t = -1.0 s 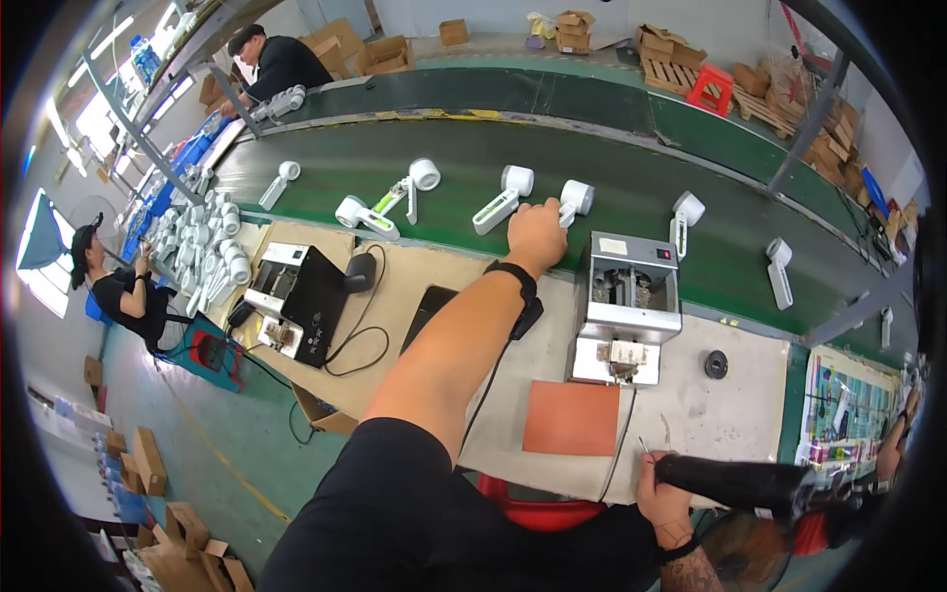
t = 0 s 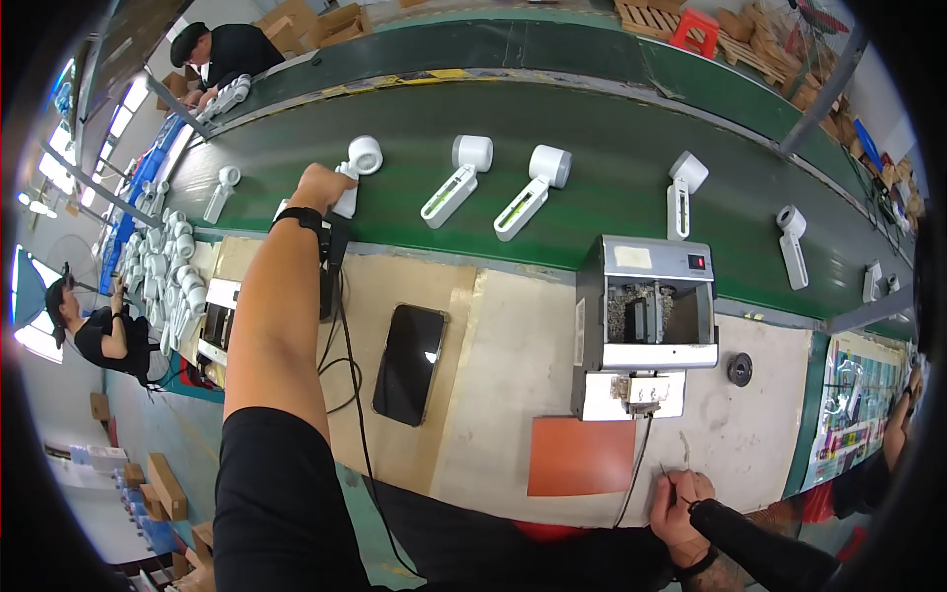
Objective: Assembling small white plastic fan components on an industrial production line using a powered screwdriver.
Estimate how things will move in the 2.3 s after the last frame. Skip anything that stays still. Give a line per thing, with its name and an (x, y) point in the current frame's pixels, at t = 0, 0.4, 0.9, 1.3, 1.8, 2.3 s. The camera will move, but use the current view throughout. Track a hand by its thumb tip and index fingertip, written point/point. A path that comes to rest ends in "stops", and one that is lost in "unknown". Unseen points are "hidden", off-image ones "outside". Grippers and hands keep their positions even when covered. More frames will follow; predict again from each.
white handheld fan with green battery: (354, 172) (377, 183) (493, 386) stops
white plastic handheld fan: (459, 179) (459, 179) (459, 179) (459, 179) (437, 206) (628, 583)
left hand: (362, 186)/(345, 185) (389, 210)/(388, 192) (498, 429)/(487, 394) (432, 192)/(409, 174) (432, 210)/(419, 205) (567, 512)/(576, 502)
right hand: (672, 485)/(675, 488) (673, 484)/(676, 488) (671, 487)/(675, 486) (673, 485)/(676, 484) (688, 492)/(690, 469) (759, 575)/(805, 476)

